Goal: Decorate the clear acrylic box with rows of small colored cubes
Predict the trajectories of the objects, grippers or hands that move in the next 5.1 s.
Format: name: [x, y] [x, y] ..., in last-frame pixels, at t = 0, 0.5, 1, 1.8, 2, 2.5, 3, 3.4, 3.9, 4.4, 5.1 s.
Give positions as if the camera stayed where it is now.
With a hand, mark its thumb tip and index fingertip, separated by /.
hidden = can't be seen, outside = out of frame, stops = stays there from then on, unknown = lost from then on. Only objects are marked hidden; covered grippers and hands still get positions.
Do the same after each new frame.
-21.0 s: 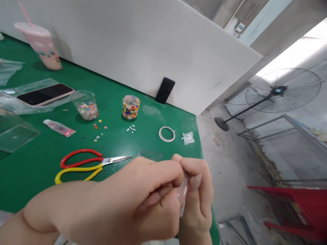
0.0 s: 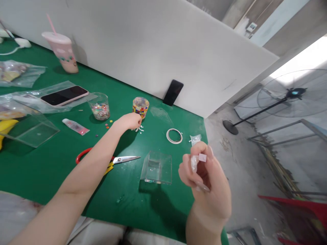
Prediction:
small orange cube with a pale face: [202, 158] [199, 157] [194, 164] [185, 178] [188, 173] [191, 179] [187, 178] [202, 169] hidden hidden [213, 176]
left hand: [143, 131]/[141, 127] [147, 125]/[143, 122] [195, 147]/[210, 144] [195, 152]/[204, 156] [195, 143]/[197, 151] [178, 197]/[212, 165] [181, 195]/[201, 166] [210, 188]/[172, 166] [207, 180]/[207, 163] [202, 163]/[210, 166] [215, 172]/[209, 164]
right hand: [202, 147]/[193, 168] [201, 146]/[192, 166] [200, 153]/[186, 171] [185, 161]/[182, 187] [189, 159]/[183, 184] [191, 161]/[183, 188] [188, 159]/[181, 188] [207, 157]/[191, 177] [210, 164]/[191, 173] [239, 162]/[196, 171] [231, 176]/[202, 179]

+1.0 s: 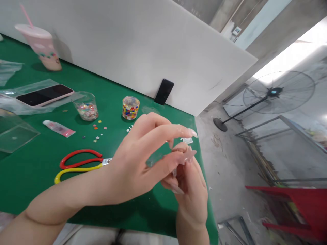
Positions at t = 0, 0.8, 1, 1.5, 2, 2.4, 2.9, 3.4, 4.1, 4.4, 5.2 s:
small orange cube with a pale face: [178, 160] [169, 174] [172, 169] [174, 174] [171, 174] [185, 165] hidden hidden [193, 170] [192, 166] [186, 153]
left hand: [178, 143]/[191, 140] [179, 148]/[186, 151] [178, 140]/[179, 147] [164, 193]/[193, 160] [166, 191]/[184, 161] [190, 182]/[156, 163] [189, 175]/[189, 158] [184, 158]/[191, 160] [195, 166]/[191, 159] [192, 158]/[191, 166] [209, 154]/[168, 177]
right hand: [183, 149]/[171, 168] [168, 157]/[167, 184] [172, 155]/[168, 180] [174, 157]/[168, 184] [170, 155]/[166, 184] [189, 153]/[175, 173] [193, 159]/[176, 169] [218, 156]/[180, 167] [210, 168]/[185, 174] [230, 172]/[190, 177] [158, 191]/[163, 166]

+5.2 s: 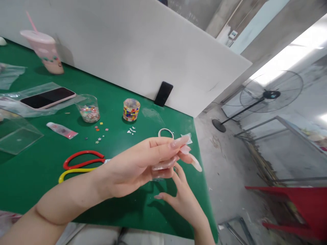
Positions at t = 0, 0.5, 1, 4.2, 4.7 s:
small orange cube with a pale face: [185, 150] [198, 174] hidden [194, 201] hidden
left hand: [204, 150]/[170, 172] [215, 163]/[201, 188] [212, 160]/[204, 177] unknown
right hand: [159, 189]/[164, 165] [210, 172]/[195, 162] [179, 165]/[189, 158] unknown

